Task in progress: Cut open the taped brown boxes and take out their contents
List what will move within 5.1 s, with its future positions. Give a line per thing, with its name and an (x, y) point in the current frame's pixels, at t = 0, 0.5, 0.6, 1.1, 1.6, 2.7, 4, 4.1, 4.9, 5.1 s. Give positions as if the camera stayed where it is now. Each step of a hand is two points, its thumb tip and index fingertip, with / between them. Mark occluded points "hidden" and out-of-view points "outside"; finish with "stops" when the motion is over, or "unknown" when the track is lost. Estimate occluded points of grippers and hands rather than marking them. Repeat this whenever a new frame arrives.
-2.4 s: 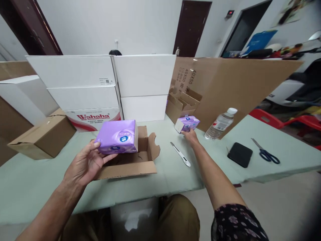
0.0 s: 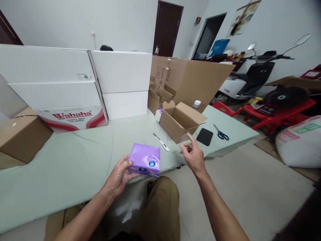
purple tissue pack: (145, 160) (169, 169) (173, 172) (206, 155) (191, 141) (193, 141) (193, 144) (193, 144) (190, 140) (190, 140)
left hand: (134, 161)/(133, 157) (160, 176)/(155, 160) (165, 180)/(160, 161) (148, 182)/(146, 172) (141, 186)/(141, 181) (131, 191)/(132, 185) (131, 189)/(132, 185) (131, 189)/(132, 185) (120, 187)/(122, 182) (115, 186)/(118, 182)
right hand: (178, 144)/(181, 136) (180, 172)/(173, 164) (182, 173)/(177, 166) (210, 148)/(223, 145) (199, 131)/(202, 135) (185, 144)/(208, 135) (195, 146)/(199, 145) (194, 146)/(197, 145) (167, 149)/(167, 148) (161, 146)/(164, 144)

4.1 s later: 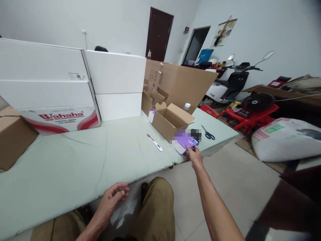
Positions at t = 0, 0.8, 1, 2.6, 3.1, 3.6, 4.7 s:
white utility knife: (155, 143) (153, 143) (153, 142) (132, 147) stops
taped brown box: (14, 141) (14, 141) (14, 141) outside outside outside (74, 151)
left hand: (127, 190)/(127, 186) (115, 188)/(117, 183) (111, 188)/(113, 183) outside outside (40, 178)/outside (85, 165)/(72, 148)
right hand: (185, 145)/(188, 145) (161, 149)/(161, 147) (155, 146)/(157, 144) unknown

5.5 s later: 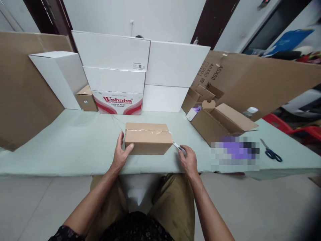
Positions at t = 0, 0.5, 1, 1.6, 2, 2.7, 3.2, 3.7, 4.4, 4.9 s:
white utility knife: (178, 147) (176, 143) (171, 128) (169, 128) (171, 129) (158, 120) (150, 122) (145, 122) (147, 125) (152, 120)
taped brown box: (148, 138) (148, 138) (150, 135) (149, 132) (148, 133) (152, 132) stops
left hand: (132, 143)/(122, 131) (132, 136)/(125, 129) (133, 134)/(127, 127) (135, 132)/(129, 123) (131, 132)/(127, 125) (134, 134)/(128, 130) (134, 129)/(130, 121) (134, 130)/(130, 121) stops
right hand: (180, 151)/(178, 147) (178, 144)/(178, 146) (167, 134)/(169, 138) (167, 136)/(167, 136) (172, 127)/(171, 134) (163, 120)/(160, 123) (154, 121)/(155, 123) (149, 119)/(151, 122) (153, 122)/(155, 125) (159, 119)/(159, 121)

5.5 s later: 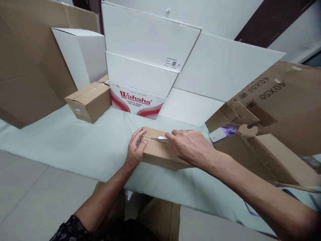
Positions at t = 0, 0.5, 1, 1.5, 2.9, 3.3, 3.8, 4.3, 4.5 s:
white utility knife: (162, 139) (158, 136) (158, 138) (165, 141) (190, 147) (195, 148) (205, 151) (222, 153) (218, 162)
left hand: (145, 141)/(147, 131) (145, 141)/(146, 132) (144, 141)/(146, 132) (144, 141)/(146, 132) (143, 141)/(144, 133) (144, 141)/(144, 133) (143, 141)/(143, 132) (143, 140)/(143, 132) (144, 140)/(139, 131)
right hand: (173, 140)/(171, 141) (170, 139)/(167, 140) (169, 140)/(167, 142) (177, 141)/(175, 143) (208, 149)/(200, 152) (211, 149)/(208, 155) (213, 151)/(214, 157) (225, 159)/(221, 160) (219, 170)/(219, 170)

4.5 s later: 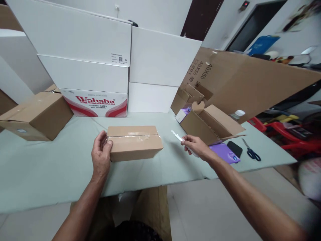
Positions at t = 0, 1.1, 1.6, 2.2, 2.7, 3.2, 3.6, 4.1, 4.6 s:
white utility knife: (179, 137) hidden (185, 162) stops
left hand: (110, 140)/(105, 131) (113, 148)/(109, 141) (114, 148)/(109, 143) (113, 150)/(113, 146) (114, 154)/(113, 151) (115, 152)/(113, 151) (116, 153)/(113, 151) (115, 151)/(113, 150) (109, 152)/(113, 148)
right hand: (181, 143)/(182, 143) (166, 143)/(166, 140) (157, 143)/(161, 140) (158, 144)/(159, 142) (164, 148)/(160, 150) (172, 142)/(165, 142) (149, 132)/(145, 124) (147, 116)/(148, 122) (148, 119)/(148, 117)

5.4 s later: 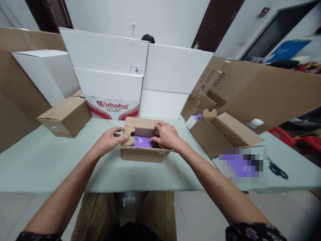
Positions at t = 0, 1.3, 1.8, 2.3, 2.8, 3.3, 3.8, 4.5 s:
left hand: (129, 136)/(126, 130) (117, 133)/(119, 126) (120, 136)/(121, 125) (132, 135)/(133, 129) (130, 157)/(133, 129) (130, 160)/(137, 130) (130, 158)/(138, 130) (130, 159)/(138, 127)
right hand: (152, 137)/(155, 131) (172, 134)/(168, 127) (176, 133)/(173, 131) (163, 147)/(163, 133) (166, 160)/(162, 134) (166, 162)/(161, 134) (168, 160)/(161, 133) (136, 141)/(131, 139)

